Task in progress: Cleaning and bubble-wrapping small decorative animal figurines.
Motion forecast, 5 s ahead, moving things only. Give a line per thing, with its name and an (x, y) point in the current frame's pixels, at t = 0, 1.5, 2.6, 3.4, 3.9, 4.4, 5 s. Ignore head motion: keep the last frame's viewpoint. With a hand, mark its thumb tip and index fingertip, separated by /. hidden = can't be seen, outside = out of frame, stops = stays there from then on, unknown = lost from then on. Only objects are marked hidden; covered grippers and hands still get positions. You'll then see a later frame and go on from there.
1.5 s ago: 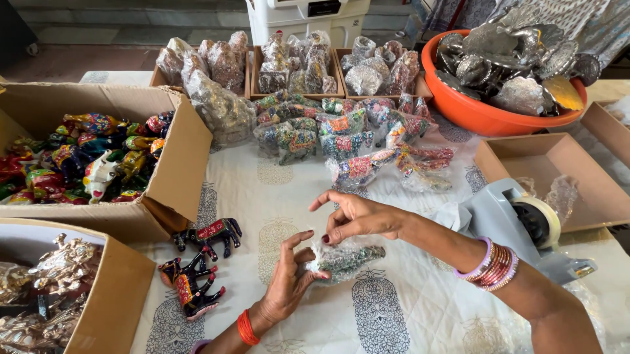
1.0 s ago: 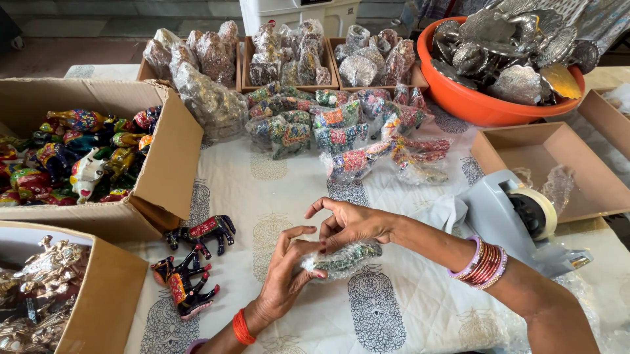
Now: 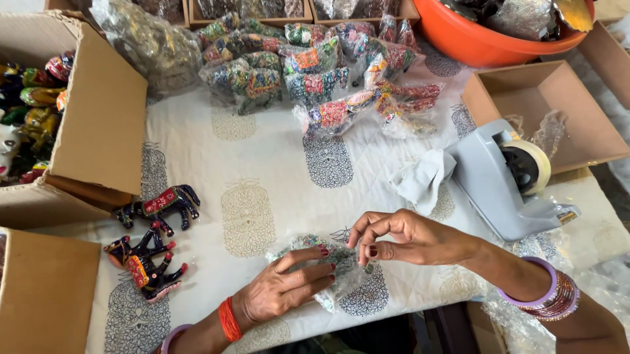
right hand: (371, 262)/(370, 266) (371, 266)/(373, 229) (361, 253)/(359, 225) (358, 263)/(361, 260) (352, 262)/(351, 252) (354, 256)/(339, 240) (350, 255)/(323, 225)

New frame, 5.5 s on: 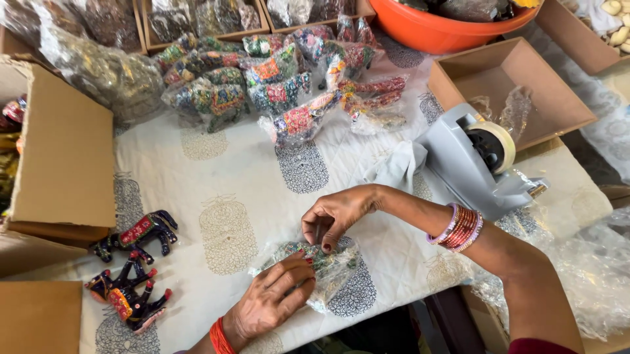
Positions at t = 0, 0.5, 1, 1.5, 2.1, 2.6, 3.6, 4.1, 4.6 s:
green bubble-wrapped animal figurine: (313, 267) (244, 255) (216, 279) (226, 280) (249, 236) (290, 254) (298, 257) (290, 256) (291, 232)
left hand: (302, 299)/(312, 282) (208, 232)/(220, 228) (213, 243)/(244, 215) (229, 253)/(256, 236) (185, 219)/(227, 213) (269, 258)/(238, 222) (283, 273)/(271, 247) (274, 265)/(263, 247) (266, 252)/(246, 229)
right hand: (329, 254)/(316, 246) (312, 208)/(292, 196) (263, 257)/(232, 202) (256, 257)/(233, 231) (280, 218)/(277, 214) (274, 246)/(273, 229) (318, 259)/(324, 248) (312, 259)/(319, 258) (313, 241)/(316, 247)

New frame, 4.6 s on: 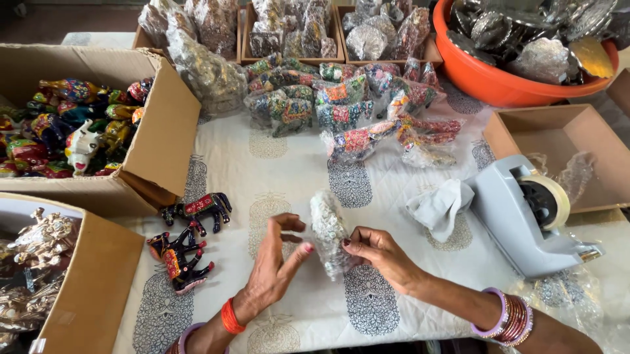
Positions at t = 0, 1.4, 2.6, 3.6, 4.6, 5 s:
green bubble-wrapped animal figurine: (330, 234) (295, 216) (297, 207) (301, 212) (320, 199) (323, 200)
left hand: (308, 242)/(292, 220) (296, 236)/(286, 203) (295, 235)/(276, 199) (289, 229)/(288, 201) (294, 219)/(288, 203) (296, 221)/(292, 203)
right hand: (347, 246)/(349, 253) (318, 239)/(300, 225) (309, 216)/(294, 201) (312, 228)/(301, 225) (311, 230)/(309, 223) (320, 235)/(307, 226)

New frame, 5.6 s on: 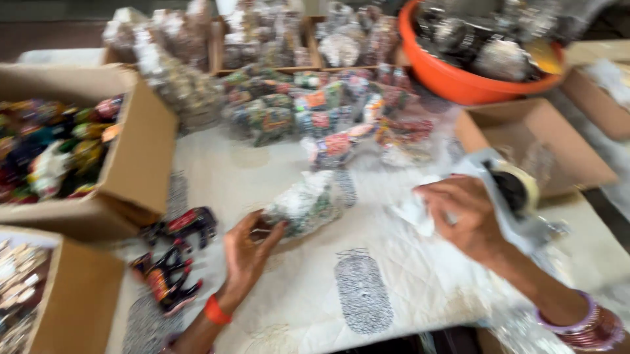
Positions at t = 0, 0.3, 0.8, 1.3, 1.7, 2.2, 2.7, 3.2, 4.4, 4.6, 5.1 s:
green bubble-wrapped animal figurine: (305, 206) (280, 186) (303, 205) (300, 206) (300, 206) (299, 208) (302, 207) (302, 205) (299, 207) (302, 208) (304, 208)
left hand: (283, 226)/(275, 219) (262, 207)/(249, 201) (280, 221)/(267, 208) (276, 225)/(260, 214) (278, 226)/(263, 217) (274, 227)/(258, 217) (278, 226)/(263, 214) (278, 223)/(266, 211) (285, 227)/(274, 214) (289, 228)/(277, 215) (293, 232)/(282, 219)
right hand: (430, 202)/(421, 192) (567, 200)/(563, 185) (565, 228)/(547, 221) (598, 225)/(574, 225) (572, 252)/(559, 248) (555, 250)/(555, 246) (555, 251)/(554, 246) (551, 249)/(553, 245) (321, 246)/(312, 243) (320, 246)/(310, 243) (317, 239)/(313, 239)

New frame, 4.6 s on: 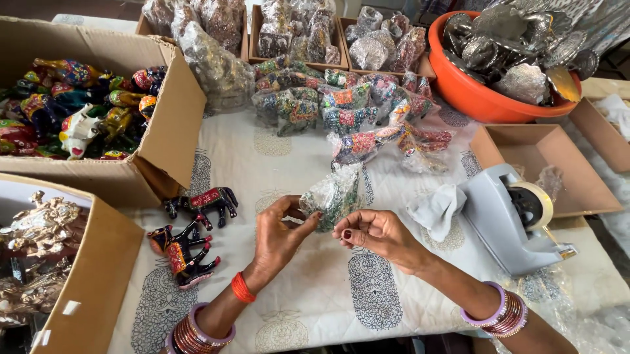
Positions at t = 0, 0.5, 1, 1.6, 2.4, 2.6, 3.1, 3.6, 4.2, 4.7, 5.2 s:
green bubble-wrapped animal figurine: (332, 199) (334, 199) (342, 200) (360, 211) (376, 221) (366, 213) (333, 207) (332, 225) (341, 214) (342, 217) (342, 221)
left hand: (317, 216)/(307, 202) (322, 220)/(312, 206) (330, 227)/(319, 211) (346, 246)/(338, 225) (364, 258)/(358, 241) (359, 247)/(349, 232) (320, 219)/(307, 209) (327, 234)/(322, 216) (331, 229)/(322, 198) (338, 241)/(331, 203) (341, 244)/(335, 200)
right hand: (349, 236)/(338, 232) (344, 230)/(338, 230) (347, 227)/(344, 229) (358, 237)/(358, 241) (373, 246)/(376, 251) (371, 238)/(371, 238) (375, 233)/(375, 233) (334, 227)/(321, 200) (361, 202)/(357, 190) (373, 240)/(364, 204) (356, 232)/(353, 220)

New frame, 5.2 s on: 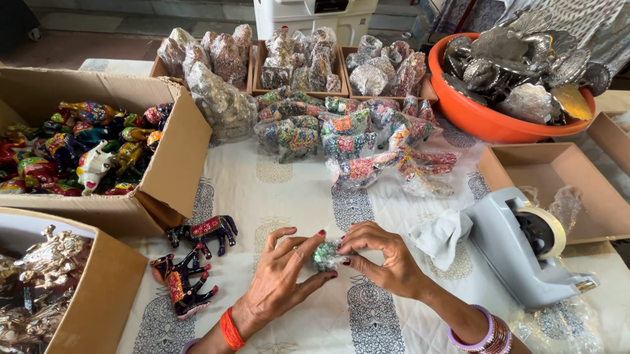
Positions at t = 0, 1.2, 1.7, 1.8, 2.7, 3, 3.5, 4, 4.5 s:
green bubble-wrapped animal figurine: (330, 255) (333, 268) (336, 269) (337, 269) (337, 268) (336, 269) (337, 267) (340, 264) (334, 264)
left hand: (331, 279)/(320, 235) (339, 254)/(335, 235) (341, 257)/(336, 239) (342, 257)/(338, 239) (333, 243)/(331, 242) (332, 242)/(333, 241) (334, 240)/(333, 239) (334, 236)/(332, 235) (323, 230)/(323, 230)
right hand: (345, 265)/(342, 253) (361, 250)/(349, 237) (361, 246)/(354, 242) (362, 245)/(356, 242) (375, 230)/(362, 228) (363, 244)/(356, 243) (365, 241)/(357, 238) (371, 230)/(363, 229) (364, 246)/(356, 232)

